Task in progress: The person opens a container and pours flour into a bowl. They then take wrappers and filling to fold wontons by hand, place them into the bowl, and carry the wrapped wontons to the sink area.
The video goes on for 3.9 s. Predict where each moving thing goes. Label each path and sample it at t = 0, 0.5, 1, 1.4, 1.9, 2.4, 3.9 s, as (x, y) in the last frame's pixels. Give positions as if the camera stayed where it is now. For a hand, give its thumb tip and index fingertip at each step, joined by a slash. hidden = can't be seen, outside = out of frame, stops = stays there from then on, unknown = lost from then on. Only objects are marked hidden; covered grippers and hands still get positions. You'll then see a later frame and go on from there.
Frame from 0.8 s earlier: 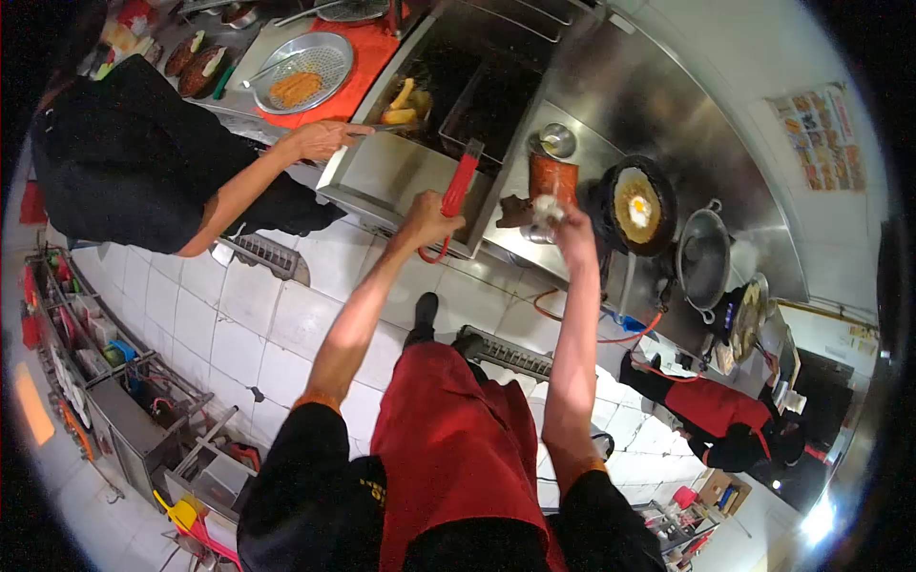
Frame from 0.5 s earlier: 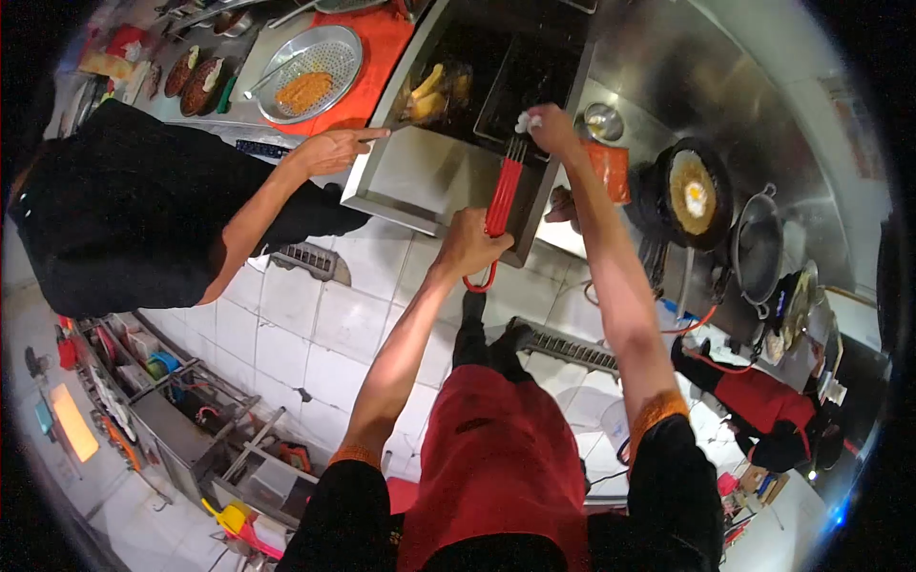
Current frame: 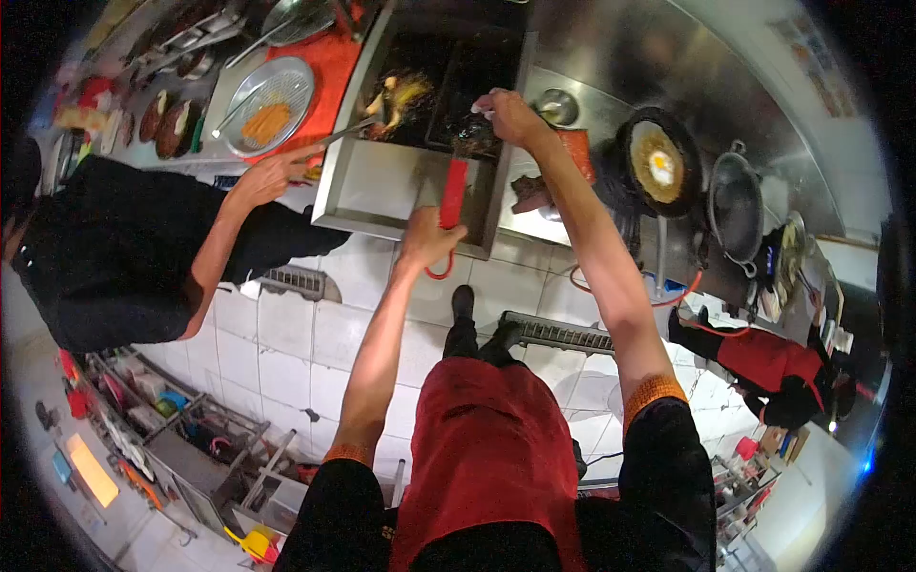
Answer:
fryer basket with red handle: (469, 117) (519, 164) hidden hidden hidden hidden hidden
small crumpled plastic bag: (484, 107) (625, 386) (600, 496) (600, 532) (623, 541) (683, 523) (760, 506)
left hand: (462, 225)/(449, 227) (475, 259)/(462, 265) (618, 473)/(627, 469) (655, 466)/(659, 466) (673, 460)/(677, 456) (696, 454)/(693, 449) (759, 510)/(760, 511)
right hand: (494, 110)/(478, 100) (627, 389)/(623, 373) (602, 498)/(603, 490) (604, 530)/(603, 528) (626, 540)/(625, 538) (686, 522)/(685, 520) (761, 507)/(760, 505)

